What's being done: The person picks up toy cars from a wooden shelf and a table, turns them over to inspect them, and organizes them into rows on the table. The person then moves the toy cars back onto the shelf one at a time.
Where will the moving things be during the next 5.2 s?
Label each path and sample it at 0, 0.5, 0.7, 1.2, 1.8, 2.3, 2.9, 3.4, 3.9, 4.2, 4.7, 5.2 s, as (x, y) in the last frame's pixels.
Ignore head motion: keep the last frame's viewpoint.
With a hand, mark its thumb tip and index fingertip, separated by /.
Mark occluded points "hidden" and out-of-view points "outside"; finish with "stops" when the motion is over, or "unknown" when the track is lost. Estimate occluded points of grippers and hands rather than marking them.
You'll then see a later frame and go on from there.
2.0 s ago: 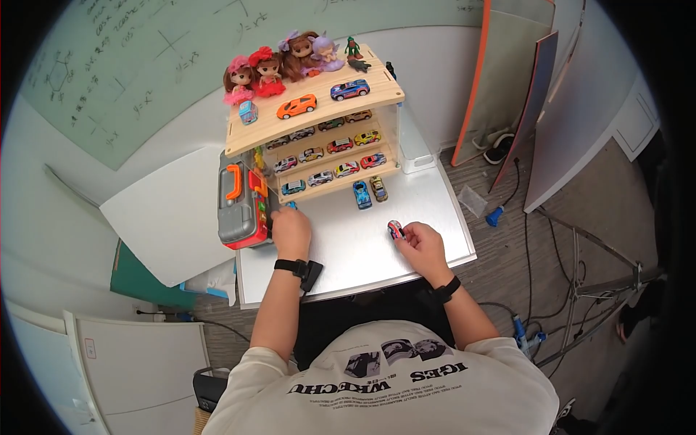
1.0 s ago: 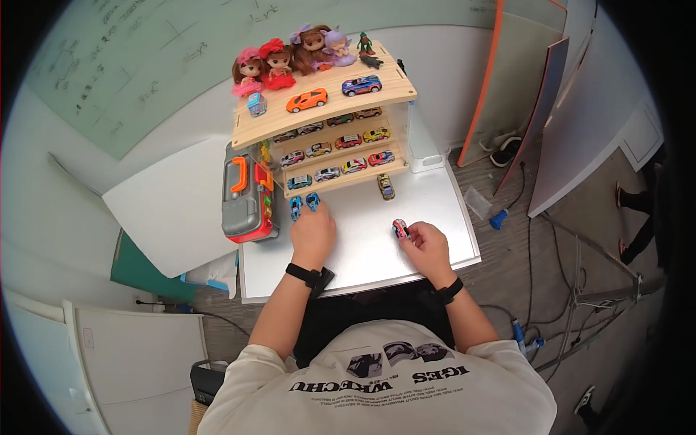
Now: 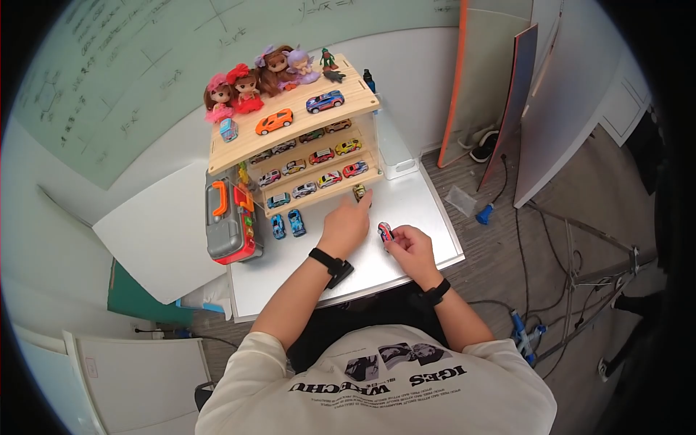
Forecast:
yellow and gray toy car: (359, 192) (320, 212) (312, 211) stops
red and white toy car: (385, 233) (385, 233) (385, 233) (384, 234) (383, 234) (383, 234) (378, 236) (329, 207) stops
left hand: (361, 215)/(364, 199) (332, 226)/(329, 221) (323, 227)/(320, 213) (319, 231)/(316, 213) (304, 233)/(303, 220) (317, 227)/(317, 220) (308, 244)/(308, 244) stops
right hand: (386, 244)/(391, 236) (386, 245)/(391, 237) (386, 245)/(391, 237) (385, 245)/(390, 238) (385, 245)/(390, 238) (385, 246)/(390, 237) (380, 243)/(385, 237) (328, 210)/(340, 205) (325, 213)/(335, 205) (328, 209)/(341, 204) (359, 229)/(357, 227) (358, 230)/(356, 229)

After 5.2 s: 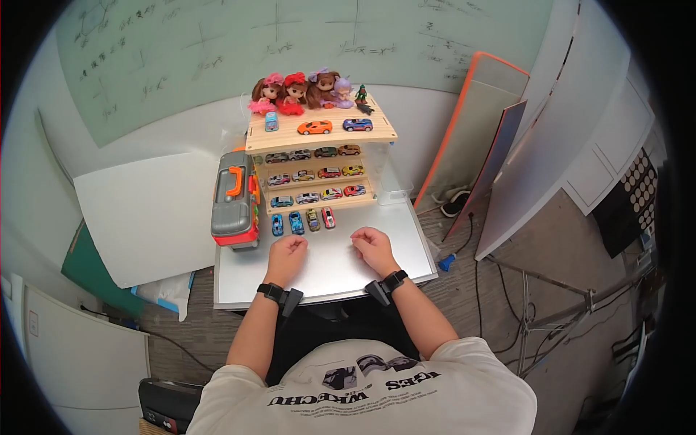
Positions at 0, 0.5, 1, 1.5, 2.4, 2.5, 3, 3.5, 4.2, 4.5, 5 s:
red and white toy car: (328, 217) (328, 217) (328, 217) (329, 219) (326, 207) (324, 207) (319, 212) (319, 209) (322, 209) (320, 208) (317, 204)
left hand: (305, 244)/(305, 243) (302, 240)/(303, 241) (303, 240)/(304, 241) (305, 242)/(305, 243) (339, 205)/(328, 187) (334, 210)/(323, 193) (333, 214)/(321, 201) (323, 205)/(318, 201) (315, 200)/(314, 204) (314, 199)/(313, 201) (307, 197)/(308, 201)
right hand: (353, 239)/(351, 238) (354, 239)/(351, 237) (351, 233)/(351, 236) (332, 215)/(339, 221) (333, 199)/(326, 203) (330, 200)/(323, 207) (324, 201)/(320, 210) (326, 200)/(315, 207) (323, 199)/(320, 210) (323, 202)/(316, 209) (318, 210)/(312, 203)

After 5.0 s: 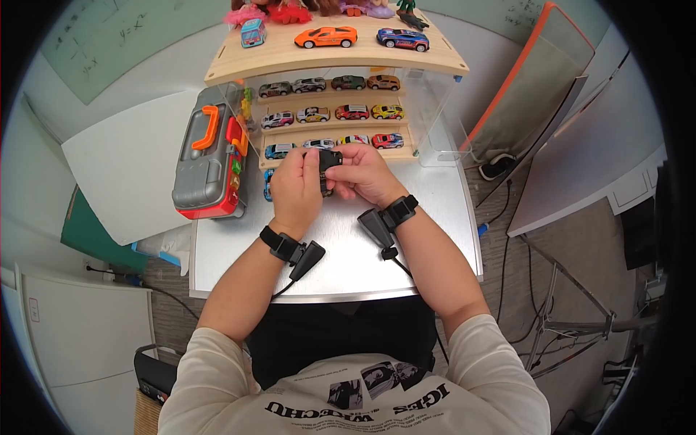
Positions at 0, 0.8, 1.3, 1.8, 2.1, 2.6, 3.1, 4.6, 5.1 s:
red and white toy car: (328, 160) (330, 162) (350, 189) (352, 187) (345, 191) (339, 195) (339, 195) (374, 188) (374, 188)
left hand: (312, 151)/(314, 156) (316, 153)/(317, 158) (342, 193)/(352, 175) (353, 197)/(352, 184) (346, 195)/(342, 179) (327, 180)/(314, 176) (329, 185)/(319, 181) (337, 198)/(332, 191) (339, 200)/(332, 194)
right hand: (329, 170)/(320, 158) (327, 165)/(321, 164) (370, 127)/(344, 143) (378, 140)/(368, 145) (357, 164)/(349, 162) (352, 193)/(341, 181) (359, 191)/(352, 184) (456, 250)/(470, 230) (449, 244)/(457, 232)

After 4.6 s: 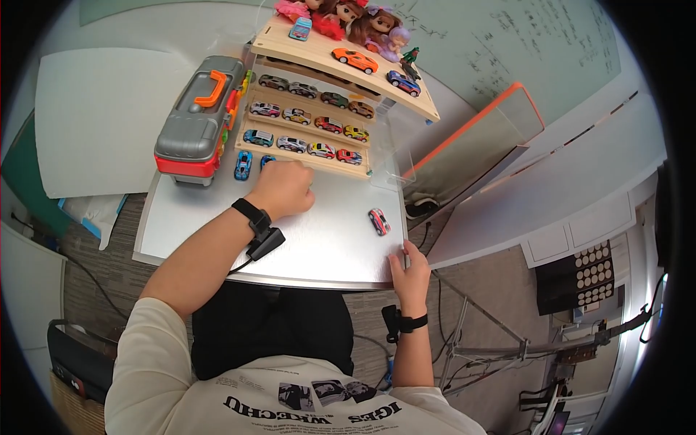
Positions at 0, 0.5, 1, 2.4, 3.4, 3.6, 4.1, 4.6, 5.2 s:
blue and black toy car: (266, 162) (266, 162) (266, 162) hidden hidden hidden (310, 229) (319, 208) (387, 261)
yellow and gray toy car: hidden hidden hidden (316, 192) (380, 253) (248, 158) stops
left hand: (304, 191)/(299, 185) (305, 193)/(298, 187) (308, 196)/(300, 189) (304, 164)/(305, 162) (275, 173)/(275, 168) (281, 177)/(277, 174) (314, 207)/(298, 216) (303, 179)/(296, 182) (308, 181)/(299, 183)
right hand: (393, 256)/(406, 242) (388, 250)/(395, 241) (366, 212)/(367, 198) (320, 197)/(318, 188) (392, 265)/(402, 245) (393, 267)/(407, 246) (343, 260)/(352, 239) (318, 217)/(321, 204) (392, 269)/(392, 257)

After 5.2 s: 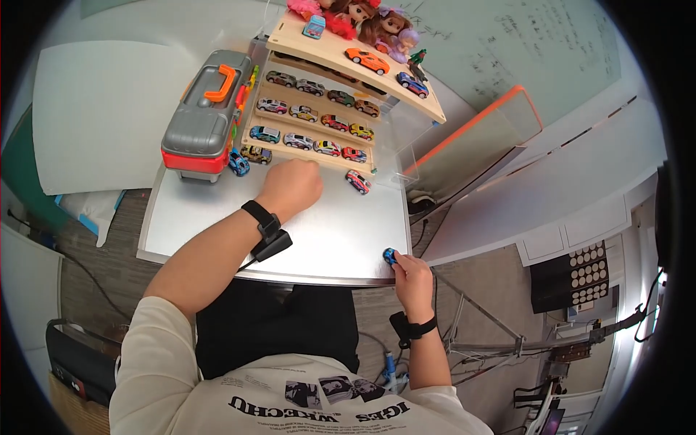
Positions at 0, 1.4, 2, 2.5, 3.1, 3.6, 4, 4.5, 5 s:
small blue toy car: (237, 162) (237, 162) (237, 162) (264, 158) (301, 205) (306, 206) (307, 202) (314, 199) (314, 199)
blue and black toy car: (391, 258) (281, 161) (281, 161) (281, 161) (281, 161) (281, 161) (281, 161) (285, 160) (287, 165)
left hand: (315, 178)/(306, 180) (310, 179)/(301, 181) (307, 179)/(300, 179) (278, 173)/(267, 164) (287, 212)/(280, 192) (298, 217)/(286, 203) (298, 207)/(300, 193) (308, 200)/(312, 180) (283, 179)/(286, 150)
right hand: (396, 265)/(396, 253) (390, 265)/(402, 245) (378, 250)/(385, 237) stops

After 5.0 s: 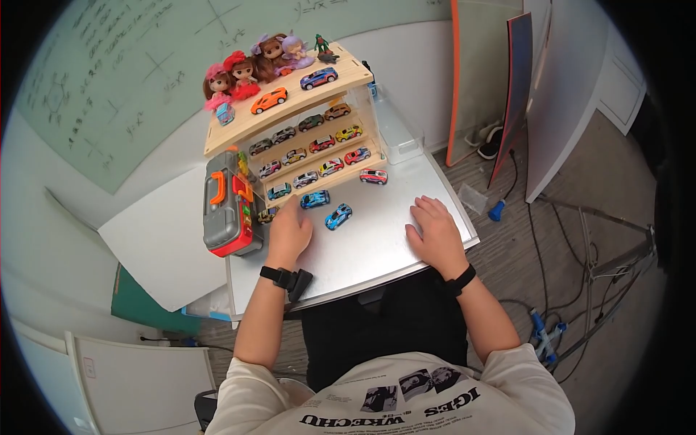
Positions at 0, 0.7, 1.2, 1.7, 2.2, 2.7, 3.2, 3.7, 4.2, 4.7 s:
blue and black toy car: (315, 199) (322, 198) (311, 203) (306, 204) (301, 207) (295, 208) (310, 205) (310, 216) stops
yellow and gray toy car: (268, 215) (268, 215) (268, 215) (268, 215) (268, 215) (268, 215) (268, 215) (279, 214) (290, 213) (324, 197)
red and white toy car: (373, 176) (373, 176) (369, 173) (374, 174) (365, 178) (342, 167) (332, 189) (326, 192) (327, 188) (330, 179)
left hand: (302, 218)/(293, 195) (309, 218)/(312, 195) (304, 216)/(304, 196) (304, 213)/(304, 196) (303, 213)/(304, 198) (303, 214)/(302, 199) (311, 219)/(314, 205) (277, 215)/(269, 209) (293, 213)/(284, 213) (317, 193)/(313, 191)
right hand: (411, 227)/(415, 209) (409, 228)/(411, 210) (367, 191)/(364, 172) (368, 191)/(365, 176) (369, 187)/(367, 178) (330, 171)/(335, 173) (332, 196)/(330, 190) (332, 199)/(330, 192) (331, 195)/(331, 188) (334, 186)/(334, 183)

